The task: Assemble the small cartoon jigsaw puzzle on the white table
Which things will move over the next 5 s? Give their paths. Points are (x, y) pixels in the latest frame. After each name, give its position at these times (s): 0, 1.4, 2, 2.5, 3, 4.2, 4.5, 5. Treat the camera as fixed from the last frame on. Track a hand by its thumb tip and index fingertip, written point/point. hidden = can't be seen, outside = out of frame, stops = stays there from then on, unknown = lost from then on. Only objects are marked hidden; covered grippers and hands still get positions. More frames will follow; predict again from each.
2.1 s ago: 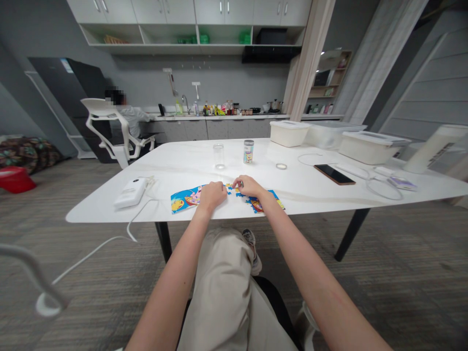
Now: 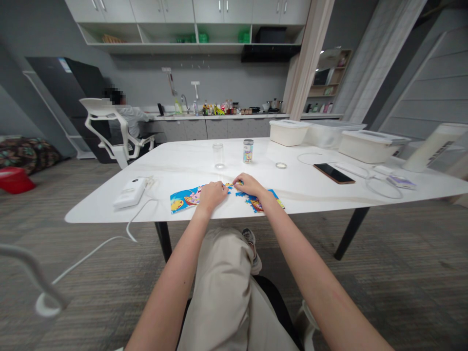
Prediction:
right hand: (236, 185)/(233, 185) (235, 186)/(233, 185) (235, 186)/(232, 186) (240, 185)/(233, 184) (250, 182)/(245, 182) (246, 178)/(238, 182) (246, 181)/(239, 181) (239, 185)/(233, 183)

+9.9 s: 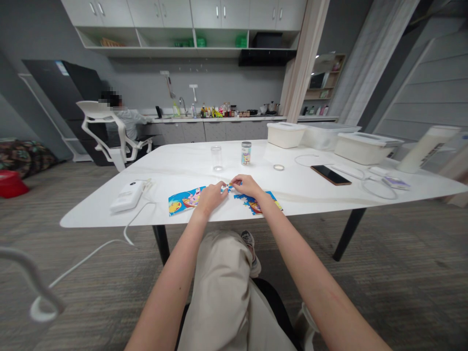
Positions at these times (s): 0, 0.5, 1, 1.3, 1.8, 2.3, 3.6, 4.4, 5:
right hand: (234, 185)/(230, 185) (231, 187)/(228, 186) (233, 187)/(227, 188) (233, 187)/(228, 187) (233, 187)/(229, 187) (232, 188)/(228, 186) (245, 181)/(242, 181) (227, 194)/(225, 192) (228, 193)/(227, 192)

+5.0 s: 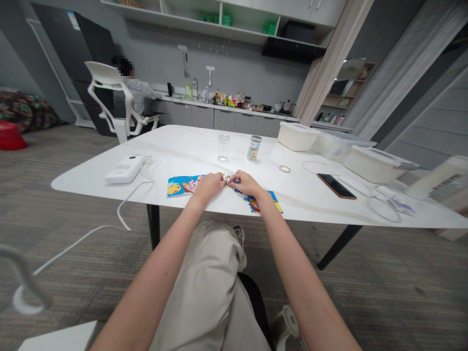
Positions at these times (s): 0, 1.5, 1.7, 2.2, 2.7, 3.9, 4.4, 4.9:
left hand: (224, 181)/(221, 181) (227, 185)/(224, 182) (226, 184)/(224, 181) (225, 183)/(224, 180) (225, 183)/(223, 182) (225, 185)/(224, 183) (227, 183)/(228, 182) (236, 193)/(234, 194)
right hand: (229, 185)/(228, 184) (232, 184)/(230, 183) (233, 184)/(229, 183) (234, 184)/(229, 179) (234, 183)/(229, 183) (242, 179)/(238, 177) (241, 179)/(236, 178) (239, 179)/(234, 178)

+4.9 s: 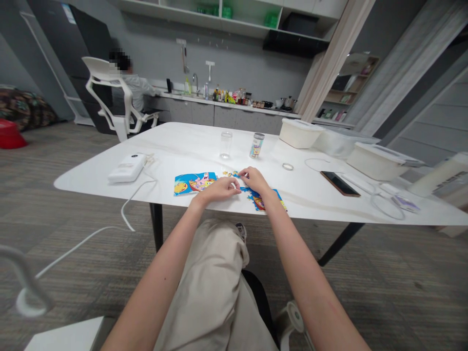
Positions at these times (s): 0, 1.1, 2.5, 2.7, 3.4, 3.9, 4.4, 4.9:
small blue jigsaw piece: (239, 175) (251, 174) (250, 186) (251, 186) (245, 190) stops
left hand: (240, 191)/(238, 192) (231, 190)/(234, 190) (229, 187)/(230, 188) (235, 201)/(236, 201) (240, 204)/(243, 197) stops
right hand: (242, 177)/(237, 176) (253, 176)/(248, 172) (253, 189)/(248, 187) (253, 190)/(249, 187) (246, 192)/(244, 191) (249, 194)/(244, 193) (248, 194)/(242, 190) (245, 194)/(241, 189)

